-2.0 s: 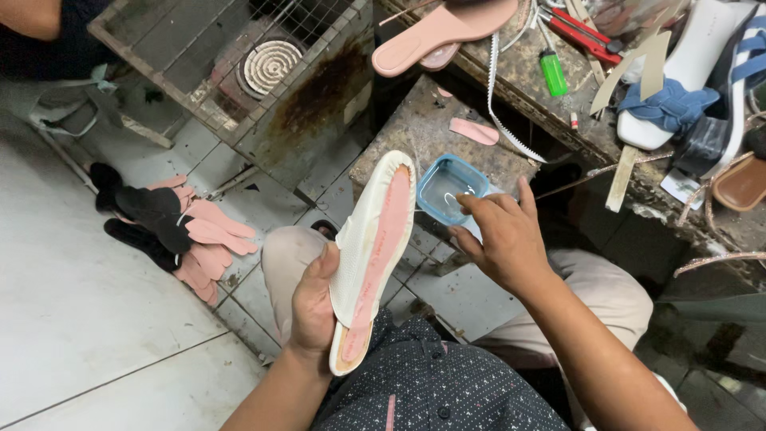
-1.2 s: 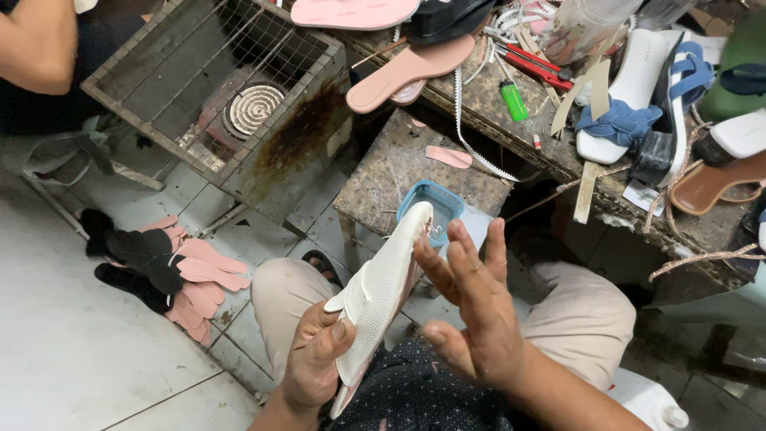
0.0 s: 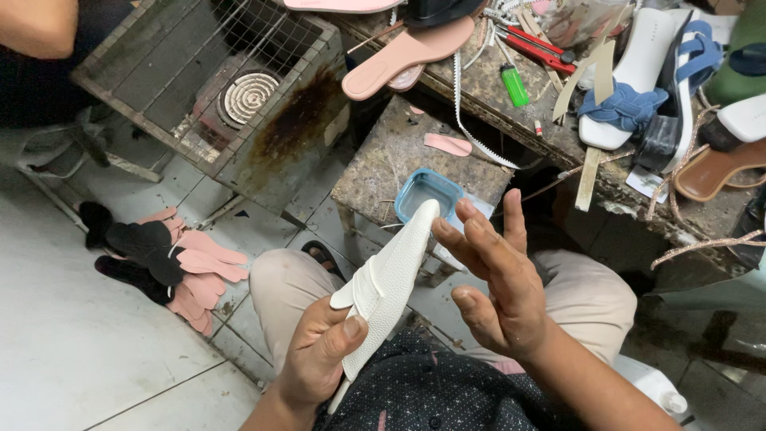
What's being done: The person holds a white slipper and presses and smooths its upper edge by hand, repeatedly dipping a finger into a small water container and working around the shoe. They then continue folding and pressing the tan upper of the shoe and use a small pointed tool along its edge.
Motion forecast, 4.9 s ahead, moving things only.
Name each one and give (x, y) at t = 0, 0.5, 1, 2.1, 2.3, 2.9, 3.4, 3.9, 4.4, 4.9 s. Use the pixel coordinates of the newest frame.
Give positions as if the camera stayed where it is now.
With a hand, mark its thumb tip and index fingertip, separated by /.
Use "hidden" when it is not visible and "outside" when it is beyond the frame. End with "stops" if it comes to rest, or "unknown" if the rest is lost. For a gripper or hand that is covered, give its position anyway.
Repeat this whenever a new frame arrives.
white slipper with pink underside: (383, 293) (381, 293) (383, 292) (380, 300) (381, 301) (372, 297) (326, 288) (363, 245) (366, 240) (367, 236)
left hand: (349, 324)/(388, 294) (354, 315)/(389, 293) (353, 312)/(391, 295) (350, 299)/(387, 288) (347, 298)/(379, 284) (327, 286)/(370, 272) (266, 262)/(321, 240) (305, 241)/(355, 190) (341, 269)/(356, 192) (357, 283)/(353, 197)
right hand: (456, 289)/(471, 221) (441, 302)/(446, 245) (442, 308)/(448, 254) (439, 296)/(443, 245) (432, 301)/(432, 254) (420, 319)/(407, 275) (419, 241)/(428, 196) (450, 328)/(431, 266) (428, 393)/(427, 286) (460, 377)/(447, 283)

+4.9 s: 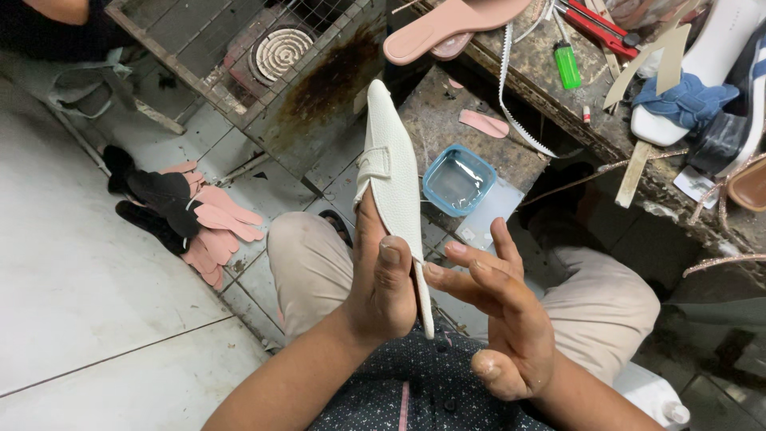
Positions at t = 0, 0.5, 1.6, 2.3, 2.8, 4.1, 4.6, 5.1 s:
white slipper with pink underside: (400, 206) (403, 209) (416, 216) (415, 222) (393, 224) (403, 229) (403, 234) (403, 242)
left hand: (387, 251)/(386, 164) (389, 244)/(400, 160) (442, 324)/(417, 187) (440, 331)/(414, 190) (412, 310)/(382, 186) (418, 326)/(394, 192) (418, 319)/(399, 197) (412, 301)/(401, 205)
right hand: (480, 358)/(477, 262) (483, 334)/(480, 249) (463, 331)/(500, 242) (481, 360)/(480, 267) (467, 230)/(479, 191) (483, 317)/(471, 250) (464, 316)/(452, 243) (470, 325)/(460, 259)

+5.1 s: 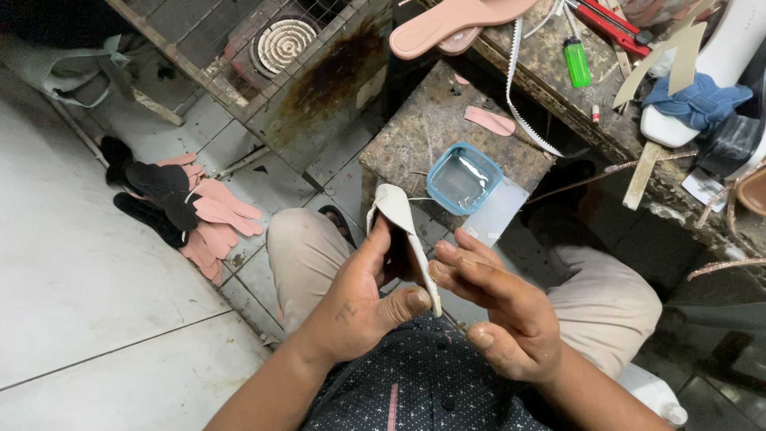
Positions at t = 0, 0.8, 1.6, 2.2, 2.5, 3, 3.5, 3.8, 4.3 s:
white slipper with pink underside: (408, 242) (420, 261) (417, 264) (413, 243) (414, 245) (410, 250) (413, 249) (418, 256) (418, 262)
left hand: (417, 303)/(405, 203) (415, 272)/(437, 253) (410, 259)/(434, 255) (445, 336)/(409, 207) (445, 336)/(413, 208) (429, 296)/(406, 209) (414, 273)/(428, 233) (414, 268)/(436, 244) (405, 264)/(426, 252)
right hand: (474, 327)/(466, 260) (478, 316)/(471, 244) (463, 327)/(461, 284) (487, 305)/(474, 251) (481, 302)/(471, 252) (488, 305)/(476, 260) (481, 322)/(476, 272) (480, 311)/(479, 252) (479, 310)/(474, 264)

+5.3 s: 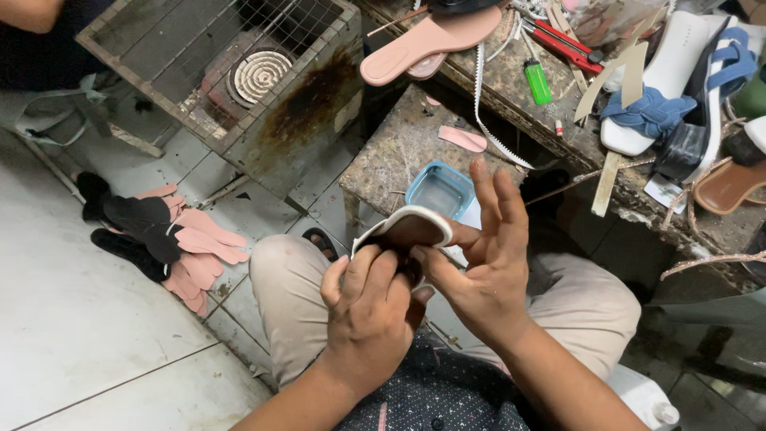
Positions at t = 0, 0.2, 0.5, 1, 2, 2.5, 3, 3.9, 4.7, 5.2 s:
white slipper with pink underside: (405, 237) (381, 225) (342, 271) (359, 296) (397, 290) (400, 293) (383, 315) (378, 326) (376, 319) (362, 299)
left hand: (418, 289)/(408, 269) (395, 280)/(390, 274) (306, 258)/(330, 239) (330, 295)/(343, 303) (377, 337)/(369, 336) (373, 342)/(366, 339) (359, 338)/(360, 338) (369, 314)/(370, 324) (373, 305)/(371, 312) (331, 283)/(348, 294)
right hand: (427, 257)/(501, 173) (445, 245)/(508, 154) (424, 235)/(442, 184) (450, 240)/(459, 206) (493, 324)/(497, 228) (479, 310)/(493, 216) (457, 305)/(475, 224) (450, 293)/(466, 229) (438, 300)/(445, 250) (461, 287)/(479, 229)

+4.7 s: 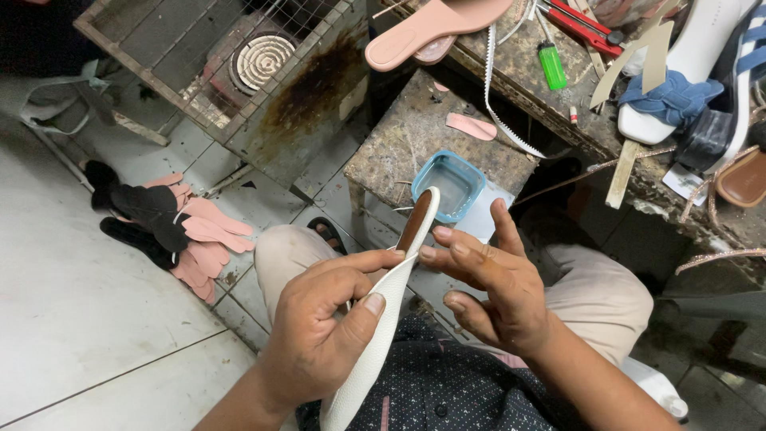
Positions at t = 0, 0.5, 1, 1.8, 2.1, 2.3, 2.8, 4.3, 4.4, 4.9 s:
white slipper with pink underside: (381, 314) (366, 292) (340, 285) (394, 299) (400, 303) (403, 301) (406, 302) (405, 299) (405, 301) (400, 306)
left hand: (378, 300)/(375, 307) (335, 276)/(352, 287) (317, 245)/(339, 240) (375, 248)/(381, 272) (386, 259)/(385, 288) (390, 263)/(395, 289) (397, 271)/(396, 297) (395, 274)/(397, 298) (393, 270)/(398, 296) (390, 268)/(395, 294)
right hand: (444, 294)/(452, 244) (468, 282)/(488, 223) (434, 230)/(449, 182) (463, 278)/(465, 205) (468, 304)/(481, 224) (457, 298)/(470, 230) (467, 305)/(484, 233) (454, 328)/(461, 237) (451, 327)/(458, 239) (447, 312)/(453, 244)

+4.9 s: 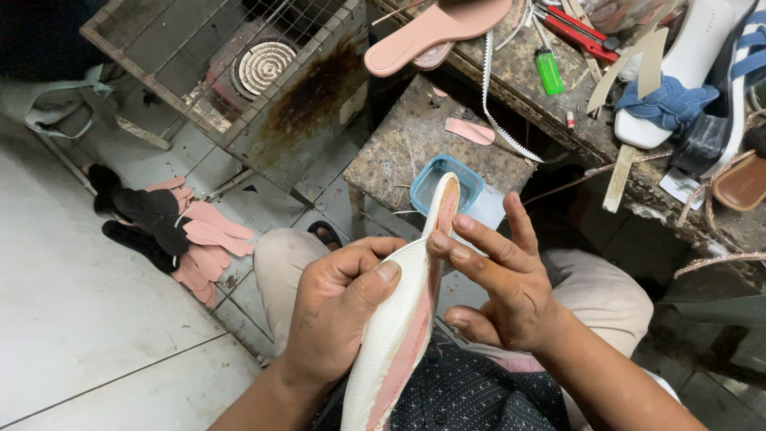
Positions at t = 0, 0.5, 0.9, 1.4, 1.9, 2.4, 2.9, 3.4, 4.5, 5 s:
white slipper with pink underside: (397, 309) (399, 299) (411, 299) (409, 293) (415, 297) (414, 300) (414, 294) (412, 287) (409, 275) (403, 268)
left hand: (388, 271)/(393, 297) (383, 261)/(396, 286) (399, 270)/(403, 296) (393, 262)/(404, 285) (402, 273)/(403, 298) (404, 269)/(405, 294) (399, 265)/(405, 290) (395, 258)/(402, 281) (392, 254)/(400, 272) (380, 246)/(391, 268)
right hand: (444, 315)/(450, 247) (449, 346)/(446, 279) (463, 309)/(482, 252) (446, 334)/(451, 275) (472, 288)/(490, 250) (456, 279)/(478, 249) (461, 296)/(474, 260) (459, 320)/(465, 284) (446, 313)/(456, 267) (435, 357)/(432, 315)

